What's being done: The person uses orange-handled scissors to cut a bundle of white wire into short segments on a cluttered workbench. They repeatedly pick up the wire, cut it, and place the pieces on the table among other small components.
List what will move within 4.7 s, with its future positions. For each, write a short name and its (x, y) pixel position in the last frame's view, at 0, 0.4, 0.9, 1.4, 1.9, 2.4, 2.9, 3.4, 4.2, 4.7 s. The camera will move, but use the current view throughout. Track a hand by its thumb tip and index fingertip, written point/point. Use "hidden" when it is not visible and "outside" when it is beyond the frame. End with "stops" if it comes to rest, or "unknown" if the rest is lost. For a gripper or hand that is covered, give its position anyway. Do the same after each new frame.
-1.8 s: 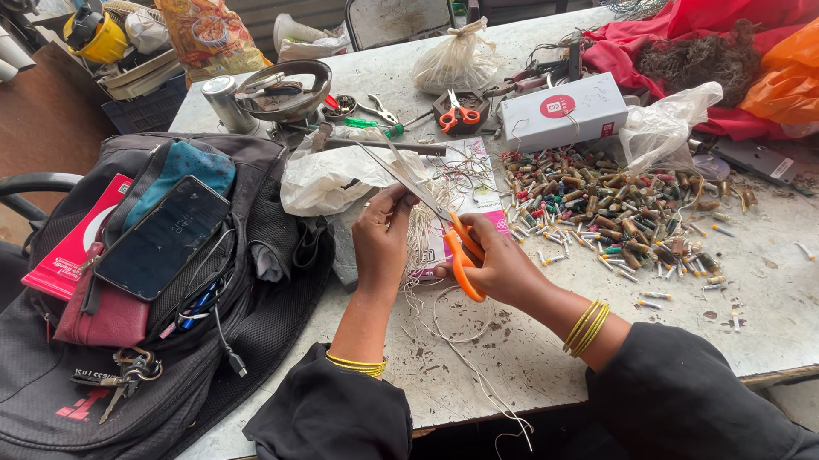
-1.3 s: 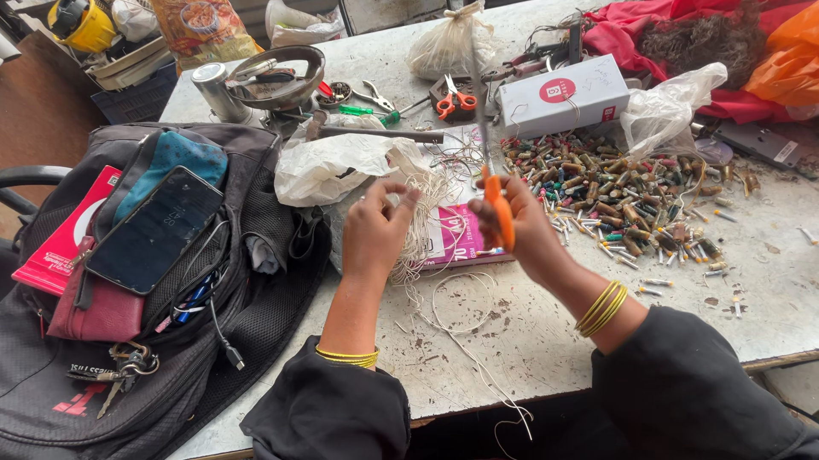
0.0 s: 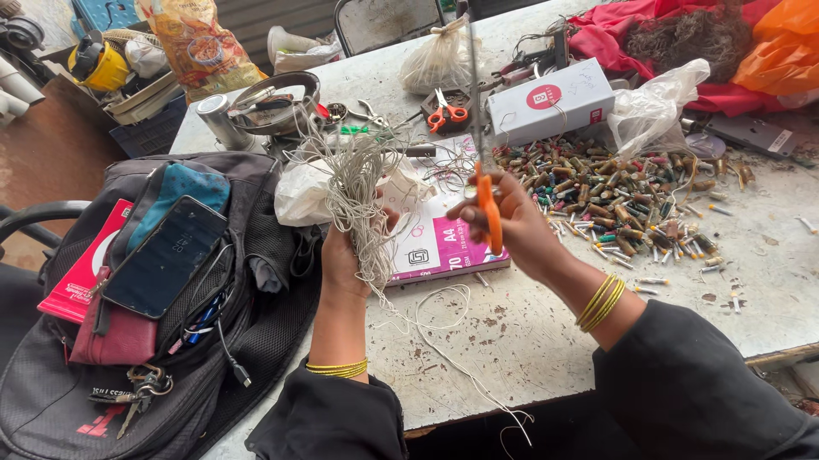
large orange-handled scissors: (481, 176) (476, 179) (500, 172) (484, 181) (481, 182) (518, 170) (516, 164) (482, 190) (508, 177) (501, 183)
bundle of white wire: (358, 198) (392, 217) (437, 233) (442, 225) (433, 224) (434, 226) (425, 223) (430, 223) (448, 225) (429, 218)
left hand: (345, 202)/(373, 192) (378, 205)/(386, 193) (419, 215)/(436, 212) (431, 234)/(427, 199) (425, 225)/(408, 192) (446, 233)/(436, 205) (423, 220)/(424, 203) (430, 220)/(418, 195) (446, 231)/(434, 200) (432, 222)/(424, 206)
right hand: (468, 209)/(471, 181) (464, 206)/(469, 187) (460, 220)/(476, 192) (458, 228)/(470, 193) (466, 231)/(466, 198) (467, 214)/(491, 181) (470, 212)/(493, 176) (447, 236)/(469, 195) (476, 216)/(490, 188) (461, 224)/(482, 193)

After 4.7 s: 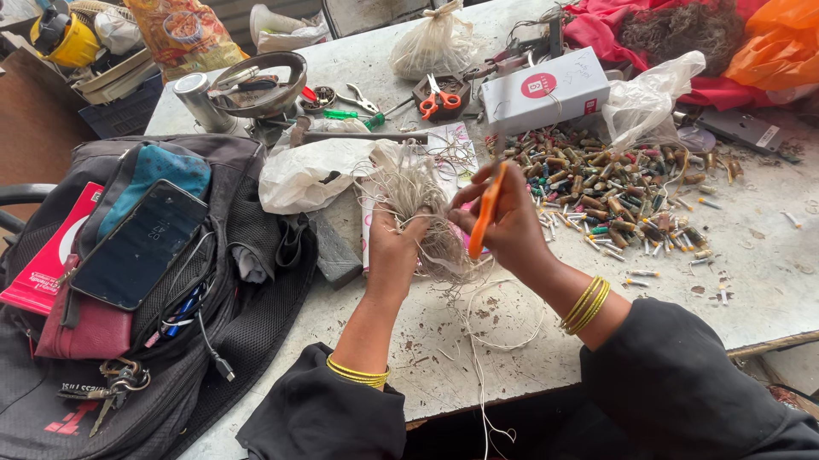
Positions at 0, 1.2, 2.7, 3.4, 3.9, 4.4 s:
large orange-handled scissors: (498, 172) (470, 206) (458, 193) (435, 211) (429, 215) (425, 222)
bundle of white wire: (422, 208) (422, 231) (366, 218) (357, 218) (363, 217) (374, 217)
left hand: (426, 213)/(417, 197) (427, 212)/(419, 193) (371, 191)/(355, 172) (374, 195)/(358, 181) (377, 196)/(362, 181) (386, 199)/(374, 183)
right hand: (456, 215)/(478, 183) (456, 228)/(470, 190) (433, 253)/(450, 201) (420, 285)/(439, 214) (416, 288)/(432, 226) (418, 295)/(427, 234)

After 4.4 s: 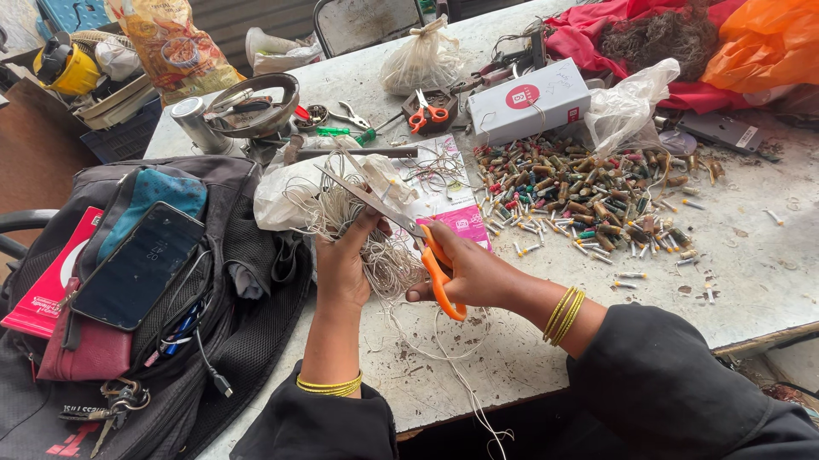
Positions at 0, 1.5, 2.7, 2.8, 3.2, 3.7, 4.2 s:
large orange-handled scissors: (417, 231) (467, 204) (362, 196) (373, 200) (415, 222) (415, 209) (415, 209)
bundle of white wire: (358, 227) (369, 226) (349, 201) stops
small olive-brown cylindrical component: hidden hidden hidden hidden hidden (505, 178) (473, 238)
left hand: (377, 210)/(366, 195) (367, 202)/(354, 191) (384, 199)/(377, 198) (397, 206)/(393, 198) (407, 220)/(372, 193) (436, 227)/(421, 196) (459, 251)/(453, 231)
right hand: (412, 302)/(420, 242) (434, 233)/(445, 214) (450, 221)/(438, 178) (479, 187)/(473, 155) (556, 185)/(560, 159) (510, 183)/(508, 169) (488, 251)/(481, 229)

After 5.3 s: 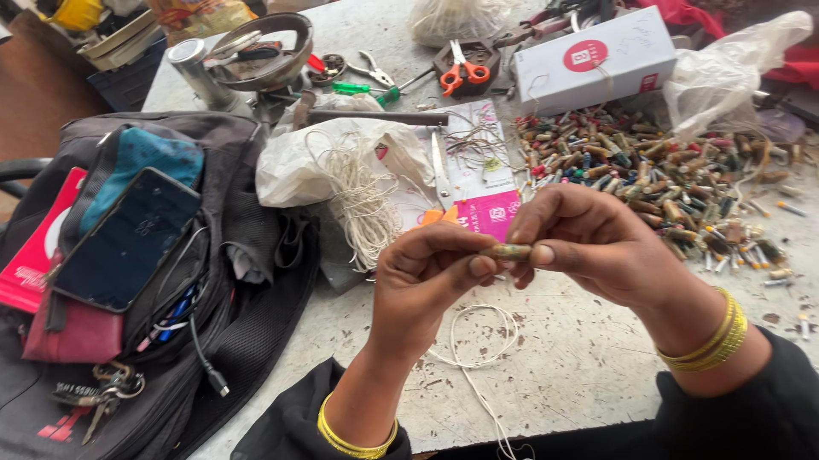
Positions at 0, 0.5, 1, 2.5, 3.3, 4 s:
large orange-handled scissors: (445, 197) (445, 197) (445, 197) (445, 197) (445, 197) (465, 215)
small olive-brown cylindrical component: (509, 252) (501, 260) (496, 259) (514, 256) (395, 192) (418, 218)
left hand: (483, 266)/(483, 244) (471, 261)/(483, 241) (466, 255)/(483, 243) (492, 270)/(492, 243) (374, 198)/(378, 179) (393, 212)/(399, 201)
right hand: (544, 251)/(526, 243) (534, 265)/(512, 247) (529, 265)/(516, 249) (545, 262)/(527, 240) (463, 265)/(456, 245) (464, 261)/(482, 206)

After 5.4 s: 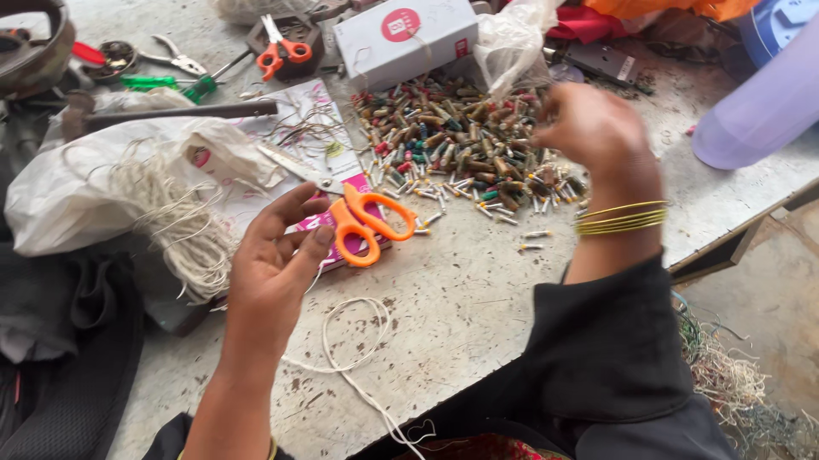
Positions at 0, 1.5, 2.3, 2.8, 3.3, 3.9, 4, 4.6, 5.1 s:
large orange-handled scissors: (338, 192) (338, 192) (350, 228) (382, 194) (346, 198) stops
small grey-green cylindrical component: hidden (438, 140) (301, 230) (238, 224) (214, 205) (237, 208) (236, 206) (242, 203) (233, 203)
left hand: (327, 232)/(312, 188) (330, 232)/(326, 193) (279, 236)/(289, 209) (208, 228)/(219, 203) (195, 227)/(181, 186) (219, 230)/(206, 194) (220, 230)/(208, 199) (221, 230)/(217, 200) (203, 222)/(213, 200)
right hand: (532, 146)/(545, 117) (451, 137)/(436, 127) (344, 253)/(349, 217) (392, 206)/(396, 213) (378, 253)/(384, 194) (376, 256)/(386, 199) (378, 259)/(384, 199) (371, 273)/(387, 205) (375, 257)/(388, 202)

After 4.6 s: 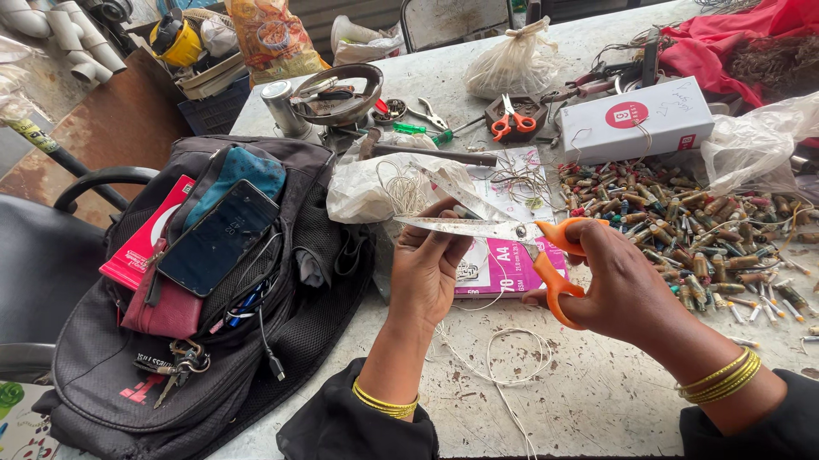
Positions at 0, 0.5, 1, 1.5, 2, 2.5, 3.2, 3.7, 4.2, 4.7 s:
right hand: (536, 293)/(567, 243) (544, 281)/(569, 240) (542, 286)/(565, 245) (547, 288)/(565, 248) (538, 274)/(564, 242) (538, 279)/(563, 248) (533, 292)/(562, 256) (543, 286)/(559, 245) (536, 279)/(558, 254) (534, 281)/(565, 259)

